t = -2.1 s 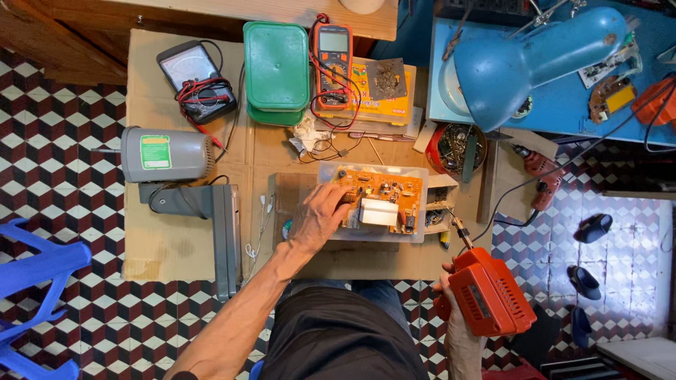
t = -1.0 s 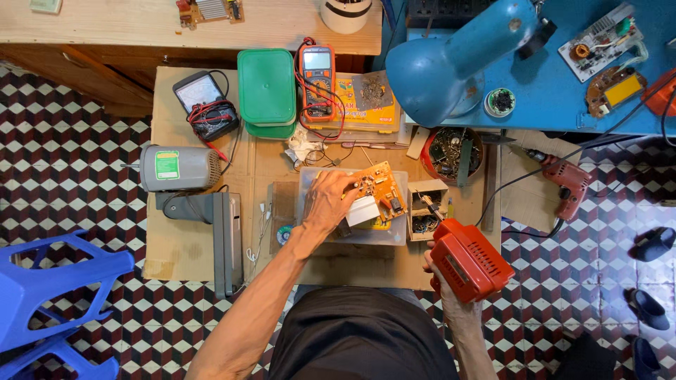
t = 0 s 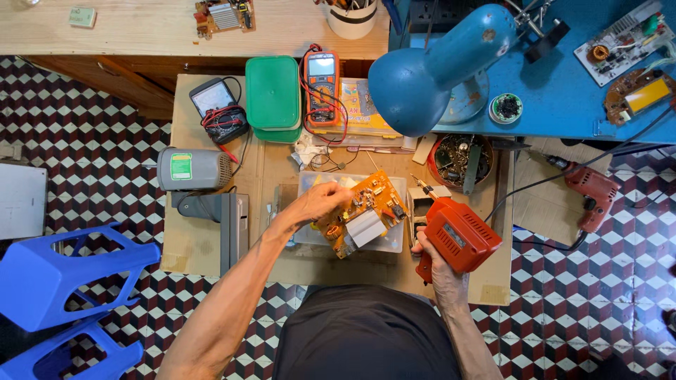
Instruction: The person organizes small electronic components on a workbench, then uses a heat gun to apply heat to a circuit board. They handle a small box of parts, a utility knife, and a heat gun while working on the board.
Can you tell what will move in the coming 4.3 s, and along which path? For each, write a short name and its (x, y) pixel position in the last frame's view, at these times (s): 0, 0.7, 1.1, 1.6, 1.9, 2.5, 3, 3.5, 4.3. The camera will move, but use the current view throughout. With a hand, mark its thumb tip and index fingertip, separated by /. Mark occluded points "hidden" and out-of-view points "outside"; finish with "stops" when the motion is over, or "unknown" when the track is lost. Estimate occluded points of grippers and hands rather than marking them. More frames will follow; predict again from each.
green and orange circuit board: (359, 214) (383, 204) (365, 212) (363, 221) (364, 225) (387, 189) (391, 164) stops
red soldering gun: (458, 236) (476, 236) (441, 218) (453, 223) (455, 225) (474, 226) (455, 231) (444, 227) (444, 224)
left hand: (349, 198)/(344, 200) (366, 224)/(365, 206) (356, 235)/(361, 217) (355, 260)/(342, 234) (346, 249)/(352, 247) (366, 203)/(373, 202) (373, 176)/(379, 176) (369, 180)/(374, 183) (370, 182)/(376, 187)
right hand: (421, 236)/(424, 228) (436, 238)/(440, 223) (403, 224)/(410, 218) (409, 233)/(420, 223) (411, 236)/(420, 226) (433, 231)/(436, 225) (415, 236)/(416, 238) (409, 235)/(410, 236) (407, 234)/(410, 228)

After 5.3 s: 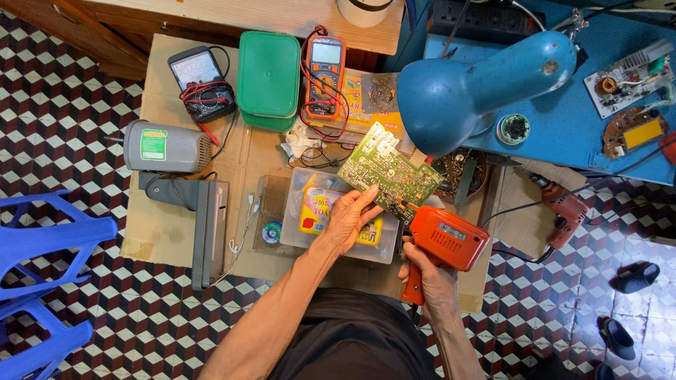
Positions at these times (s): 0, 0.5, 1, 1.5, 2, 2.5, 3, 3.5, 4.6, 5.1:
green and orange circuit board: (390, 174) (390, 174) (388, 173) (389, 173) (389, 172) (389, 172) (389, 172) (388, 172) (377, 192) (373, 224)
red soldering gun: (447, 240) (448, 238) (447, 240) (446, 240) (444, 240) (446, 239) (447, 239) (448, 240) (440, 248) (470, 268)
left hand: (372, 189)/(377, 195) (374, 188)/(376, 196) (372, 187)/(374, 196) (373, 187)/(375, 196) (373, 186)/(372, 197) (374, 186)/(375, 197) (373, 188)/(378, 195) (373, 188)/(376, 199) (354, 199)/(366, 206) (347, 212)/(356, 219)
right hand: (409, 249)/(408, 240) (409, 248)/(408, 240) (408, 250)/(408, 241) (406, 249)/(405, 241) (406, 249)/(406, 242) (406, 248)/(406, 242) (406, 248)/(406, 242) (407, 250)/(406, 242) (402, 260)/(399, 251) (424, 271)/(424, 259)

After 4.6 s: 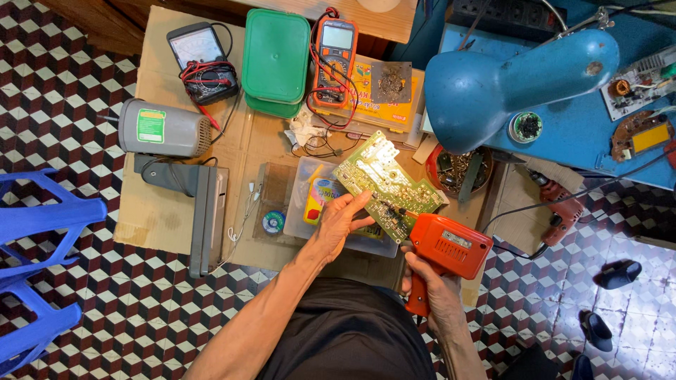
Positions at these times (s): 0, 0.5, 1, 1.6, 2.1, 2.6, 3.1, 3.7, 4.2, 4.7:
green and orange circuit board: (388, 188) (381, 220) (378, 226) (378, 220) stops
red soldering gun: (449, 247) (477, 268) (442, 270) (434, 273) stops
left hand: (364, 194)/(375, 201) (356, 206)/(364, 214) (355, 212)/(362, 224) (344, 223)/(357, 217) (346, 226)/(356, 226) (353, 233)/(362, 225) stops
right hand: (410, 257)/(406, 248) (432, 269)/(431, 257) (405, 278)/(404, 269) (400, 284)/(398, 285) (395, 282)/(394, 282) (396, 283)/(395, 273) (399, 283)/(396, 274) (399, 285)/(396, 276) stops

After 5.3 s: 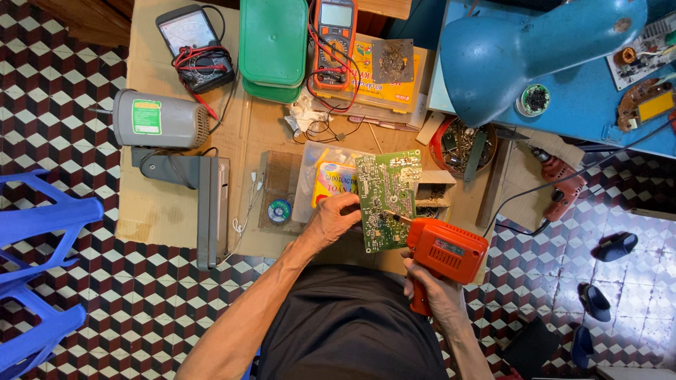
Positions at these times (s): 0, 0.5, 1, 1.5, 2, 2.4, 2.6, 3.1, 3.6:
red soldering gun: (447, 251) (445, 250) (444, 251) (484, 260) (511, 269) (505, 269) (505, 268) (501, 268) (500, 266)
small black electronic component: hidden hidden hidden (331, 203) (334, 202) (336, 203) (337, 202) (339, 185) (334, 180)
left hand: (364, 212)/(365, 205) (363, 212)/(364, 205) (363, 211)/(361, 203) (343, 209)/(339, 198) (345, 207)/(342, 198) (351, 208)/(348, 199) (350, 206)/(350, 197) (329, 189)/(338, 179) (322, 183)/(330, 176)
right hand: (410, 264)/(408, 260) (409, 264)/(405, 257) (408, 264)/(403, 258) (440, 261)/(438, 249) (466, 265)/(465, 254) (460, 267)/(459, 255) (460, 265)/(459, 254) (459, 265)/(457, 256) (455, 262)/(456, 252)

